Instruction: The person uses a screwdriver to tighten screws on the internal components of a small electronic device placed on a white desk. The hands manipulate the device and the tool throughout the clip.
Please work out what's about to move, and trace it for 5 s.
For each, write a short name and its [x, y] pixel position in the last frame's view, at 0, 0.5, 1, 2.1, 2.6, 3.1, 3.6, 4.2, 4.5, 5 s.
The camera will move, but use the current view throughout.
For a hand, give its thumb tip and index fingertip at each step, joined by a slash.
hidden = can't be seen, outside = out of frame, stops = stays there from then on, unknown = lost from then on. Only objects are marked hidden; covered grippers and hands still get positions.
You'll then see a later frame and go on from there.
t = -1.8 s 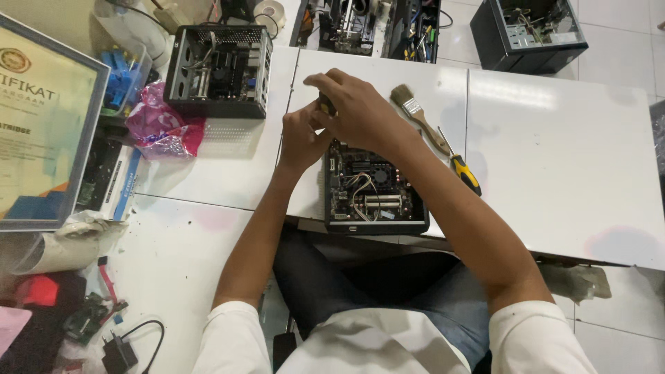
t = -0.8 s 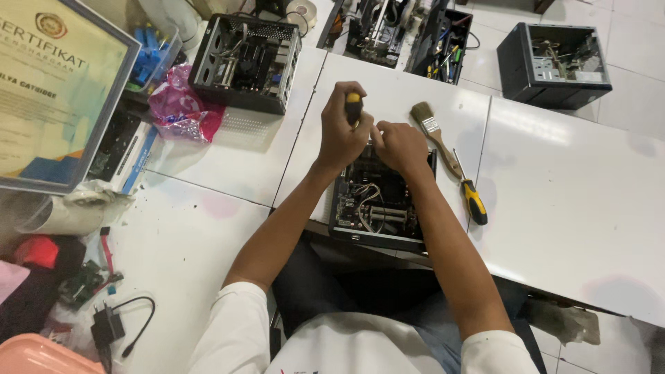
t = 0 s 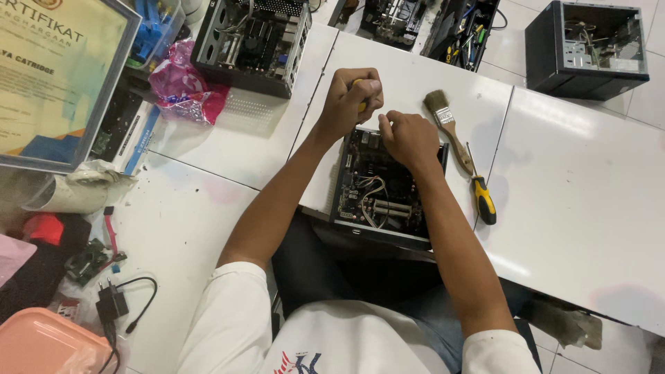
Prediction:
yellow and black screwdriver: [359, 101] [357, 98] [373, 102] [377, 111] [356, 101] [357, 106] [356, 96] [363, 100] [356, 106] [363, 116]
left hand: [377, 84]/[369, 102] [382, 90]/[368, 73] [397, 79]/[381, 110] [407, 106]/[397, 90] [384, 74]/[365, 105] [389, 73]/[370, 89] [376, 80]/[378, 75] [377, 69]/[373, 79] [385, 92]/[370, 81] [372, 104]/[379, 112]

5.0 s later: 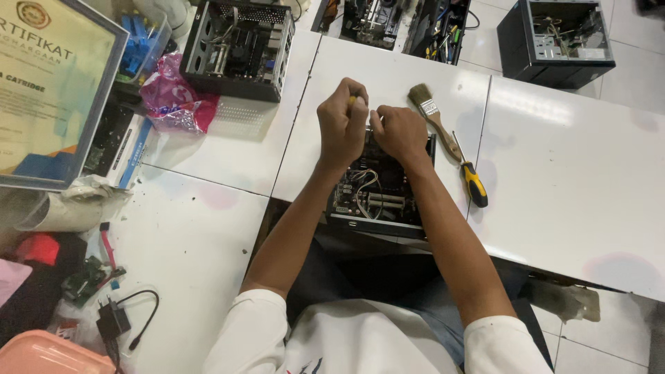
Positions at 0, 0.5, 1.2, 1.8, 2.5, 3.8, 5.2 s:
yellow and black screwdriver: [353, 109] [346, 83] [346, 85] [351, 85] [345, 87] [351, 92] [359, 92]
left hand: [361, 96]/[368, 104] [362, 59]/[358, 69] [359, 66]/[364, 65] [368, 59]/[365, 72] [356, 67]/[360, 92] [367, 68]/[372, 58] [385, 73]/[394, 75]

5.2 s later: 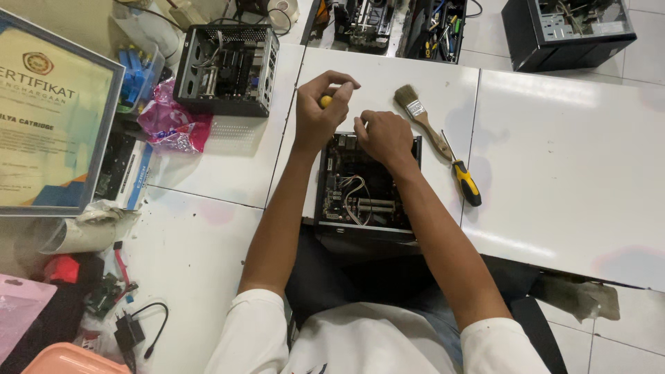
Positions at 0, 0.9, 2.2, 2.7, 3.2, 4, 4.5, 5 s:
yellow and black screwdriver: [326, 106] [316, 102] [318, 97] [333, 108] [322, 111] [324, 108] [324, 110] [312, 103]
left hand: [349, 86]/[358, 86] [333, 81]/[334, 98] [328, 83]/[318, 58] [340, 85]/[329, 80] [329, 94]/[339, 106] [320, 80]/[332, 95] [319, 80]/[324, 80] [330, 73]/[334, 92]

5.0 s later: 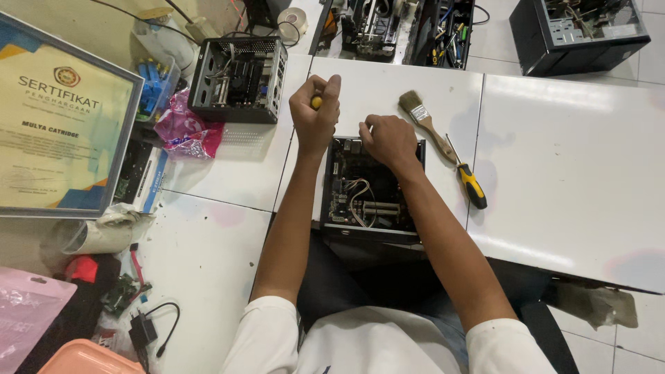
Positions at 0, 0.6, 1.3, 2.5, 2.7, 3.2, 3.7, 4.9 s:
yellow and black screwdriver: [318, 107] [354, 111] [340, 103] [327, 118] [323, 113] [324, 114] [324, 114] [326, 125]
left hand: [334, 78]/[338, 97] [378, 89]/[377, 97] [362, 80]/[361, 82] [338, 86]/[331, 109] [353, 98]/[344, 100] [338, 89]/[343, 103] [334, 87]/[332, 101] [331, 112]/[327, 110]

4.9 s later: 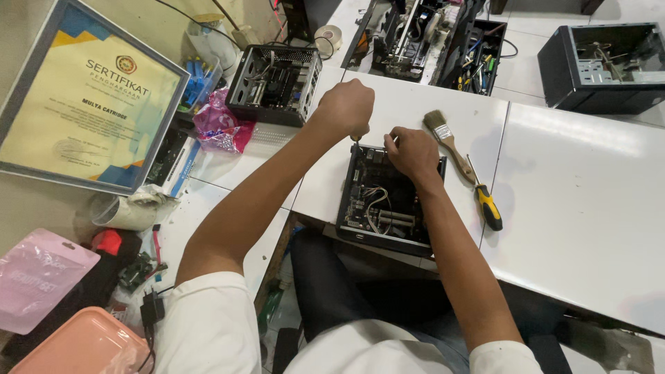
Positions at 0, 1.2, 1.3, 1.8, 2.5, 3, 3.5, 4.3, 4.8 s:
left hand: [361, 122]/[358, 120] [356, 129]/[359, 116] [358, 129]/[361, 119] [387, 135]/[364, 123] [372, 96]/[356, 125] [372, 93]/[365, 108] [361, 96]/[372, 118] [369, 103]/[367, 123] [365, 102]/[367, 115]

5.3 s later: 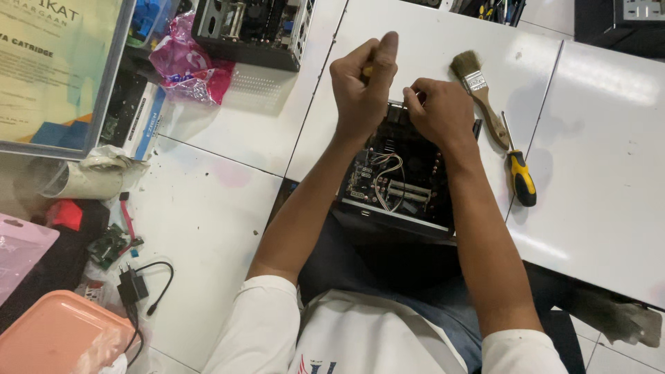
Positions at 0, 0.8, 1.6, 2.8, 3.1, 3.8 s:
yellow and black screwdriver: [368, 79] [369, 55] [374, 56] [370, 50] [368, 51] [338, 85]
left hand: [394, 42]/[378, 84] [397, 34]/[396, 24] [404, 35]/[392, 64] [393, 30]/[400, 45] [407, 24]/[378, 66] [307, 55]/[313, 61]
right hand: [406, 90]/[412, 99] [407, 90]/[414, 100] [406, 90]/[412, 99] [406, 90]/[412, 100] [406, 91]/[414, 101] [424, 73]/[392, 74]

